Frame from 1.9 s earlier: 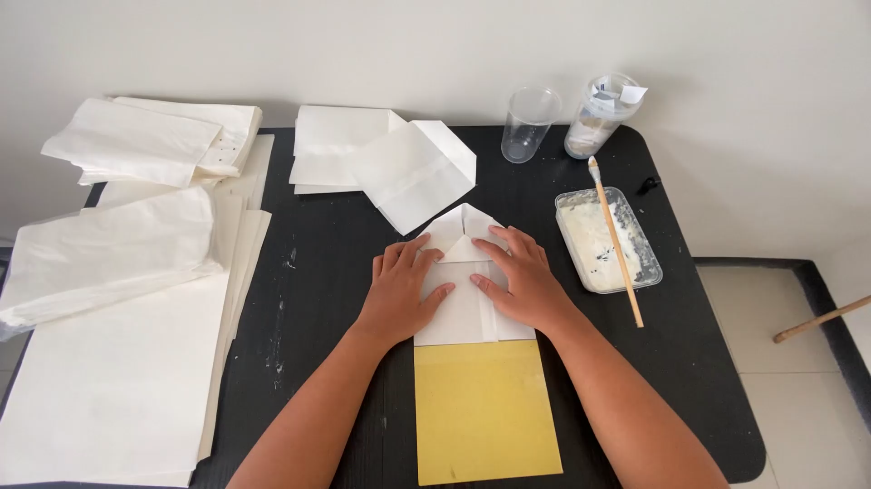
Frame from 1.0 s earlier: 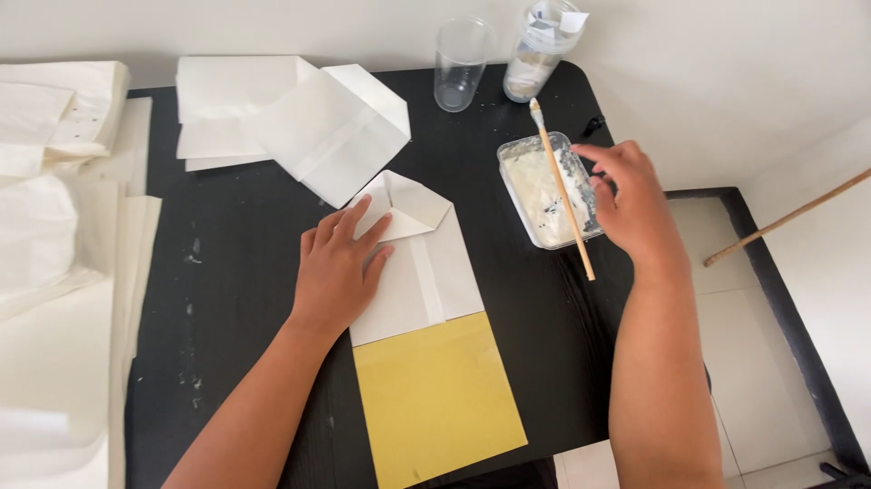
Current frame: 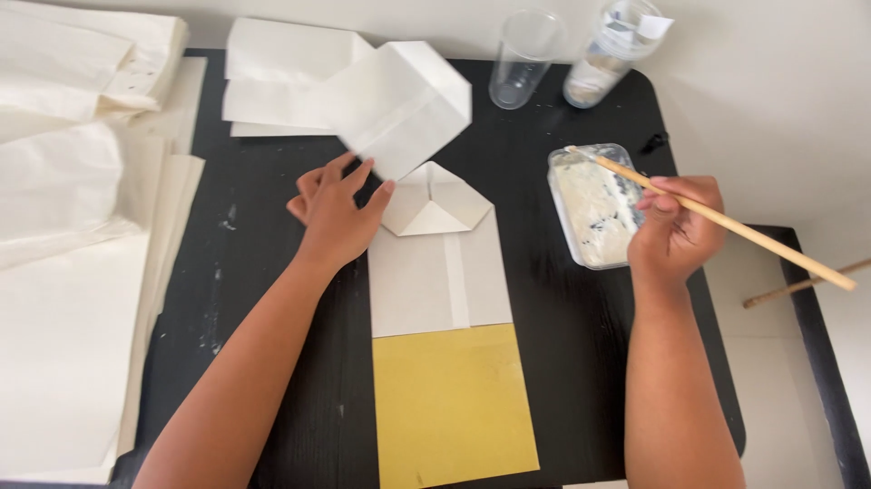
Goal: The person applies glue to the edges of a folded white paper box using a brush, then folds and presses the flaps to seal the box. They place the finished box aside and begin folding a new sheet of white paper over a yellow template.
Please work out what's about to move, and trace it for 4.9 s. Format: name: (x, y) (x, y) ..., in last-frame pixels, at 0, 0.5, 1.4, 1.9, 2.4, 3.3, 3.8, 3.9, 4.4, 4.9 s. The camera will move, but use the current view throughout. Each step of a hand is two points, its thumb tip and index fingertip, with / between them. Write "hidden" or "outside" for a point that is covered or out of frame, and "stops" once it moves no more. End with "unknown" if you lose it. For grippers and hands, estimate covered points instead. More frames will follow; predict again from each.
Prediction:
wooden glue brush: (708, 215) (689, 208) (690, 208) (689, 210) (688, 212) (722, 184) (696, 183) (669, 183) (701, 192) (720, 173)
folded white paper bag: (397, 106) (404, 99) (314, 96) (301, 124) (306, 77) stops
clear plastic glue tray: (599, 205) (599, 205) (599, 205) (599, 205) (599, 205) (599, 205) (570, 209) (565, 203) stops
left hand: (390, 185)/(373, 165) (376, 140)/(374, 138) (294, 106)/(235, 64) (373, 180)/(345, 105) (371, 126)/(369, 96) (476, 268)/(470, 222) (527, 317)/(541, 261) (537, 328)/(554, 276) (521, 317)/(531, 269) (518, 317)/(530, 269)
right hand: (668, 201)/(657, 185) (672, 200)/(660, 186) (677, 204)/(665, 188) (669, 203)/(658, 190) (667, 206)/(655, 191) (740, 181)/(697, 184) (706, 173)/(672, 180) (690, 173)/(655, 178) (625, 192)/(637, 174) (642, 179)/(646, 172)

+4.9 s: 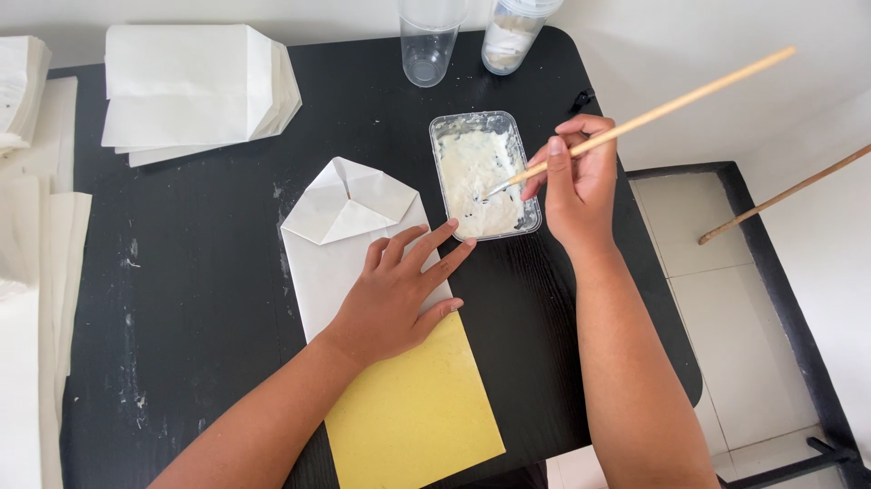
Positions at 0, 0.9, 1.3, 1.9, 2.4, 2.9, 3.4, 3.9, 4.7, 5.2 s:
wooden glue brush: (633, 124) (641, 137) (622, 140) (630, 130) (630, 127) (608, 138) (515, 181) (569, 167) (553, 173) (526, 182)
white paper bag on yellow template: (384, 310) (384, 310) (384, 310) (384, 310) (384, 310) (384, 310) (383, 315) (406, 344) (396, 355) (396, 355)
left hand: (462, 303)/(469, 251) (462, 304)/(470, 252) (462, 304)/(470, 251) (462, 305)/(469, 250) (462, 305)/(469, 249) (462, 303)/(467, 249) (343, 215)/(313, 186) (367, 257)/(325, 200) (428, 300)/(402, 233) (415, 304)/(385, 238)
right hand: (561, 141)/(564, 133) (568, 153)/(573, 133) (553, 166)/(551, 147) (564, 154)/(562, 137) (564, 146)/(565, 132) (595, 129)/(579, 125) (496, 172)/(489, 172) (545, 151)/(534, 152) (526, 168)/(516, 166) (460, 177)/(478, 175)

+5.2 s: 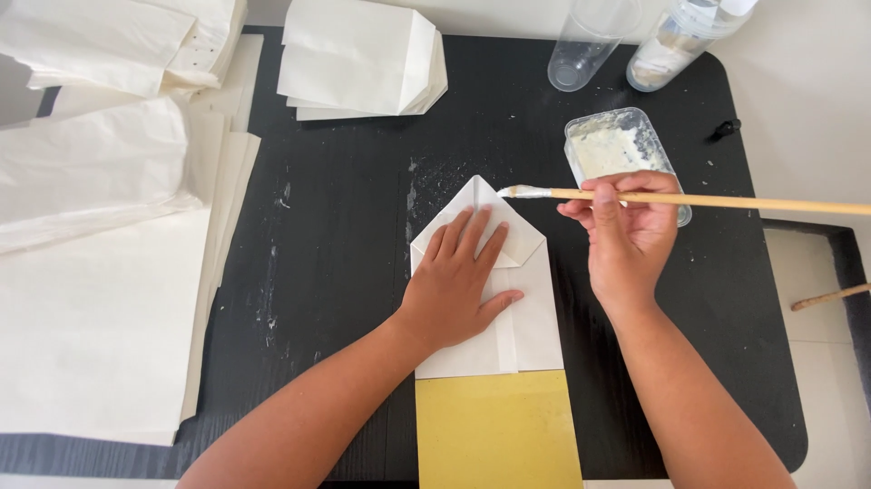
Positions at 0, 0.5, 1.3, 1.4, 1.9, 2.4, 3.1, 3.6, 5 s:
wooden glue brush: (683, 200) (611, 184) (618, 193) (611, 196) (600, 200) (619, 196) (621, 194) (627, 200) (604, 213)
right hand: (612, 184)/(627, 185) (525, 185)/(545, 176) (522, 193)/(540, 182) (512, 200)/(531, 189) (507, 204)/(524, 194) (524, 192)/(543, 183) (525, 192)/(541, 182) (529, 193)/(547, 184) (511, 212)/(524, 198)

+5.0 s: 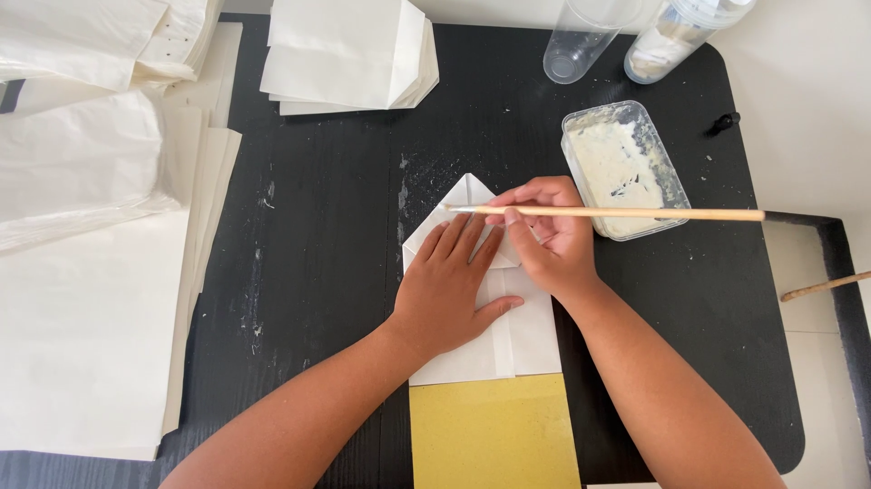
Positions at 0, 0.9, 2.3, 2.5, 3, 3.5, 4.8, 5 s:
wooden glue brush: (604, 212) (597, 210) (626, 214) (641, 206) (647, 173) (648, 177) (623, 187) (657, 181)
right hand: (507, 211)/(521, 196) (504, 212)/(515, 196) (531, 197)/(543, 179) (541, 197)/(554, 179) (559, 171)/(571, 166) (561, 171)/(576, 164) (537, 189)/(551, 163) (557, 193)/(573, 168)

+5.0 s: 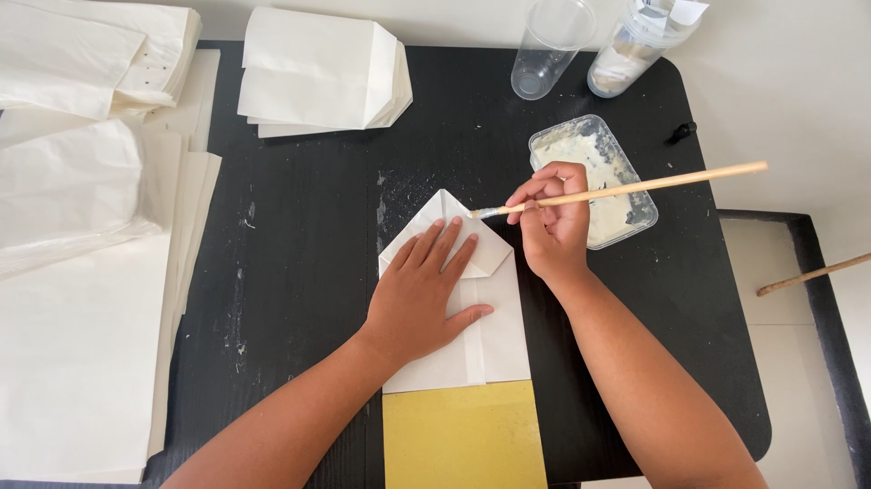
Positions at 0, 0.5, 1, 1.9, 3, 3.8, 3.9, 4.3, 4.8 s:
wooden glue brush: (616, 190) (625, 179) (620, 167) (633, 170) (620, 189) (558, 187) (573, 185) (589, 199) (617, 203)
right hand: (526, 203)/(539, 179) (547, 183)/(563, 167) (546, 180)/(557, 171) (549, 193)/(566, 174) (529, 202)/(536, 187) (486, 191)/(493, 195) (498, 184)/(504, 189) (505, 190)/(514, 184) (526, 205)/(531, 195)

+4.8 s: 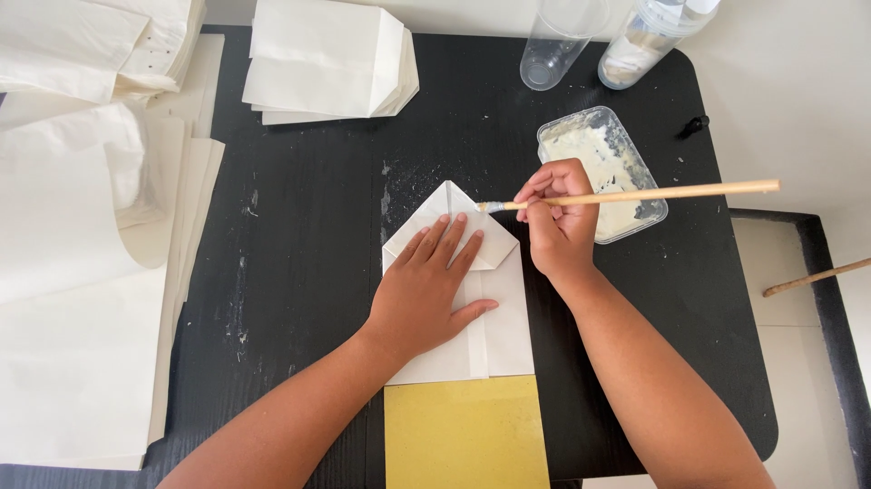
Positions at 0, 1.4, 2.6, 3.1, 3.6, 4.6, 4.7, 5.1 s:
wooden glue brush: (627, 196) (614, 149) (617, 194) stops
left hand: (499, 308)/(480, 237) (490, 286)/(485, 250) (453, 245)/(418, 199) (457, 242)/(412, 184) (436, 228)/(409, 179) (418, 220)/(445, 185) (422, 218)/(445, 185) (442, 247)/(439, 183)
right hand: (533, 198)/(538, 187) (626, 186)/(596, 179) (492, 235)/(508, 209) (471, 230)/(499, 225) (457, 257)/(484, 198) (458, 260)/(478, 197) stops

